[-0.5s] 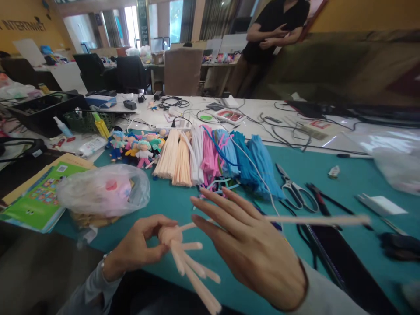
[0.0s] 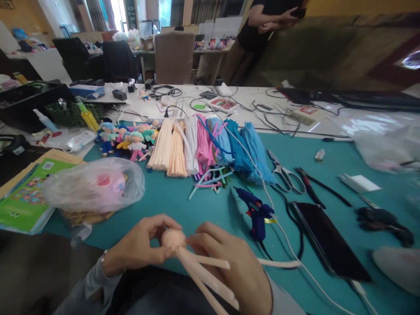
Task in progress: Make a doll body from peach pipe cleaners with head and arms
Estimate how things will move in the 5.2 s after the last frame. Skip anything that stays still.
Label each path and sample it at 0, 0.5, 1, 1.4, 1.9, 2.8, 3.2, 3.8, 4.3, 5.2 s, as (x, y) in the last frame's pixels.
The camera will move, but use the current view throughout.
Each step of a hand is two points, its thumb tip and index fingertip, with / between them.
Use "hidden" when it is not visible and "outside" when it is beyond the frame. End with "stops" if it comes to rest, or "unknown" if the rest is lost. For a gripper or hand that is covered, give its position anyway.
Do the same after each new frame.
peach pipe cleaner doll body: (176, 246) (185, 241) (191, 235) (194, 232) (195, 233) (192, 228) (191, 234) (186, 240) (190, 234) (180, 229)
left hand: (176, 250)/(182, 232) (182, 246)/(186, 228) (188, 238)/(191, 220) (190, 237)/(191, 220) (191, 236)/(194, 218) (189, 228)/(192, 212) (187, 233)/(192, 216) (185, 244)/(184, 219) (187, 235)/(184, 216) (180, 230)/(183, 218)
right hand: (194, 240)/(185, 245) (201, 244)/(191, 243) (200, 239)/(191, 243) (201, 233)/(196, 231) (202, 232)/(197, 234) (199, 232)/(189, 228) (197, 241)/(188, 237) (197, 255)/(182, 248) (202, 228)/(200, 232) (187, 223)/(191, 231)

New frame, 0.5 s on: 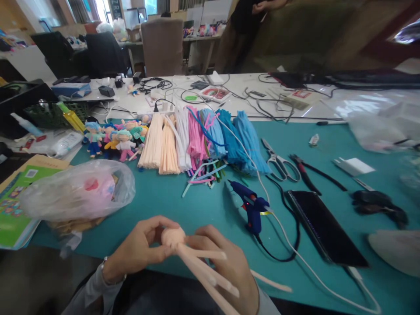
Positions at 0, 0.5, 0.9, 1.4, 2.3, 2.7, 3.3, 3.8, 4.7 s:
peach pipe cleaner doll body: (176, 243) (182, 236) (185, 234) (186, 234) (184, 228) (183, 234) (177, 243) (179, 237) (171, 231)
left hand: (173, 249)/(178, 229) (178, 240)/(183, 219) (180, 239)/(182, 220) (182, 238)/(185, 218) (181, 229)/(184, 211) (179, 234)/(184, 215) (175, 247)/(175, 219) (177, 238)/(175, 217) (170, 232)/(173, 218)
right hand: (192, 247)/(182, 245) (191, 240)/(181, 246) (192, 235)/(186, 233) (193, 233)/(187, 236) (191, 232)/(180, 229) (190, 241)/(180, 237) (187, 260)/(171, 253) (191, 230)/(189, 234) (177, 224)/(181, 232)

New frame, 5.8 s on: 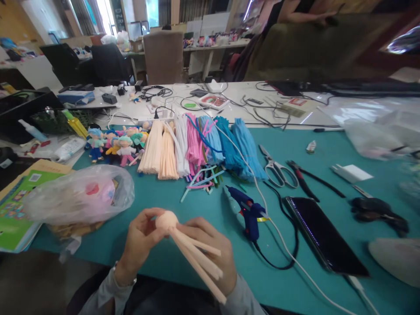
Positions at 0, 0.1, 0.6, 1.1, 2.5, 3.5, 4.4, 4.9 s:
peach pipe cleaner doll body: (170, 227) (169, 225) (169, 220) (170, 221) (160, 217) (163, 222) (160, 224) (161, 226)
left hand: (167, 226)/(163, 214) (166, 225)/(162, 214) (167, 226)/(160, 215) (165, 217)/(157, 217) (158, 216)/(158, 213) (163, 224)/(160, 214) (159, 225)/(157, 209) (161, 227)/(158, 216)
right hand: (185, 234)/(174, 227) (182, 234)/(171, 228) (179, 225)/(169, 219) (176, 226)/(169, 225) (169, 229)/(167, 233) (172, 224)/(169, 226) (166, 227)/(167, 219) (168, 231)/(170, 221)

